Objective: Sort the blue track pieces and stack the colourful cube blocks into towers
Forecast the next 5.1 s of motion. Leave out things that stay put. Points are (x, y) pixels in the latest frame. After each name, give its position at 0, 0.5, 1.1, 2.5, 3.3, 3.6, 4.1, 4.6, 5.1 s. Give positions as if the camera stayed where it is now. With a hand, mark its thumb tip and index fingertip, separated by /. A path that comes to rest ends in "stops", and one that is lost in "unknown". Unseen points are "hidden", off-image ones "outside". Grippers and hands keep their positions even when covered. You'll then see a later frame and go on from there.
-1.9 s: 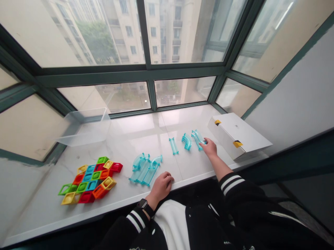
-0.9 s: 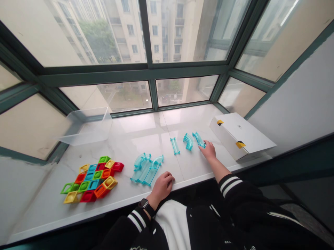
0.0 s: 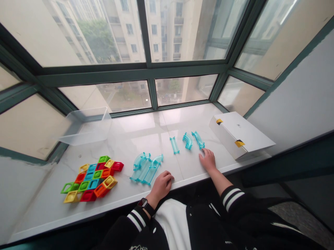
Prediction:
straight translucent blue track piece: (140, 171) (140, 171) (140, 171) (139, 175) (143, 165) (155, 166) (168, 160) (171, 151) (174, 145)
left hand: (170, 180)/(175, 181) (170, 180)/(175, 181) (139, 170)/(140, 164) (139, 180)/(135, 174) (145, 170)/(144, 170) (158, 172)/(157, 164) (165, 167)/(166, 160) (175, 166)/(173, 157) (178, 160)/(176, 152)
right hand: (201, 154)/(201, 149) (200, 155)/(200, 150) (194, 164)/(191, 163) (192, 165)/(190, 164) (186, 165)/(184, 164) (171, 174)/(167, 168) (168, 174)/(167, 165) (178, 162)/(175, 157) (180, 153)/(177, 149)

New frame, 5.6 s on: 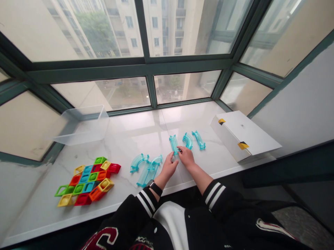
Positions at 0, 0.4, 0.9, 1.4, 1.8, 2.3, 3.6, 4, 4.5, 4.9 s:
left hand: (177, 161)/(174, 151) (177, 161)/(174, 152) (177, 162)/(174, 152) (178, 162)/(173, 152) (178, 162)/(173, 152) (179, 162)/(173, 152) (145, 185)/(142, 176) (146, 187)/(143, 179) (140, 188)/(140, 181) (135, 184)/(138, 179)
right hand: (179, 152)/(176, 147) (179, 152)/(176, 147) (179, 152)/(176, 147) (179, 156)/(179, 147) (180, 157)/(179, 149) (181, 158)/(179, 150) (184, 167)/(180, 163) stops

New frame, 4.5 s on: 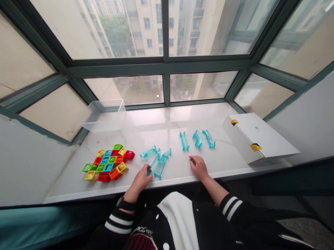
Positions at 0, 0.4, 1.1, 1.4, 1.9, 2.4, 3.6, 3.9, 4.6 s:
straight translucent blue track piece: (154, 164) (152, 162) (151, 164) (152, 168) (153, 161) (169, 153) (184, 139) stops
left hand: (151, 175)/(151, 169) (147, 170)/(150, 167) (148, 168)/(148, 172) (150, 171)/(148, 175) (151, 166)/(153, 167) (173, 164)/(172, 159) (188, 151)/(185, 145) stops
right hand: (193, 162)/(189, 158) (192, 162)/(189, 158) (192, 162)/(189, 158) (192, 162)/(189, 159) (192, 162)/(189, 159) (177, 167)/(173, 159) (190, 146)/(185, 141) stops

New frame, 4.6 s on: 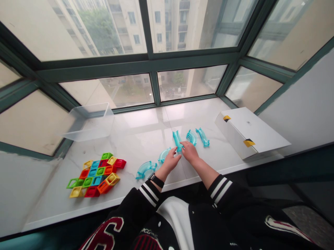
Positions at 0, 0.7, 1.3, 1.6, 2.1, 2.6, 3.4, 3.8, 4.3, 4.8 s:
curved translucent blue track piece: (143, 167) (143, 167) (144, 166) (144, 166) (140, 169) (132, 167) (131, 161) (155, 158) (168, 165) (172, 167)
left hand: (181, 155)/(178, 147) (182, 156)/(176, 146) (149, 157)/(149, 152) (140, 171)/(139, 167) (135, 171)/(135, 172) (129, 171)/(129, 171) (128, 167)/(128, 164) (155, 167)/(151, 160) (160, 165)/(158, 164) (163, 164)/(163, 162)
right hand: (184, 148)/(179, 143) (184, 154)/(183, 143) (180, 166)/(176, 161) (170, 169)/(165, 160) (166, 175)/(160, 166) (164, 176)/(160, 169) (162, 178)/(157, 171) (160, 173)/(155, 162) (179, 167)/(176, 161) (184, 171)/(180, 172)

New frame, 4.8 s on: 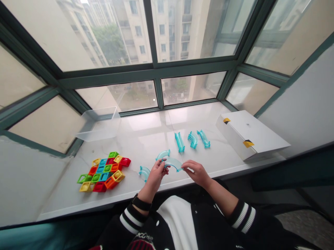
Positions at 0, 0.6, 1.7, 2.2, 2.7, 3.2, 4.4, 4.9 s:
curved translucent blue track piece: (174, 163) (195, 142) (193, 136) stops
left hand: (166, 161)/(166, 160) (177, 180)/(178, 168) (174, 186)/(180, 172) (175, 186)/(180, 172) (174, 186)/(179, 171) (174, 185)/(179, 172) (167, 170)/(170, 164) (147, 179)/(145, 170)
right hand: (185, 168)/(181, 169) (204, 150)/(202, 150) (199, 142)/(197, 142) (198, 143)/(196, 142) (198, 144)/(196, 142) (198, 144)/(195, 142) (191, 166)/(187, 165) (191, 165)/(187, 165)

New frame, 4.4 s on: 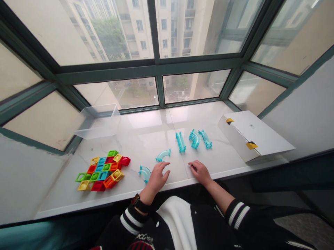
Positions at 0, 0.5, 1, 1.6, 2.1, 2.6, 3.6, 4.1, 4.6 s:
curved translucent blue track piece: (146, 172) (146, 173) (147, 174) (145, 172) (145, 171) (138, 164) (195, 142) (196, 135) (195, 136)
left hand: (168, 171)/(170, 164) (147, 180)/(145, 170) (145, 181)/(144, 174) (143, 181)/(142, 172) (144, 180)/(142, 171) (141, 172)/(135, 165) (174, 183)/(176, 173) (176, 194)/(178, 181) (176, 194)/(178, 182)
right hand: (192, 167)/(188, 166) (192, 166)/(188, 166) (192, 166)/(188, 165) (191, 167)/(188, 166) (165, 184)/(158, 175) (165, 184)/(159, 175) (202, 154)/(199, 151) (204, 142)/(201, 140) (201, 142)/(198, 141)

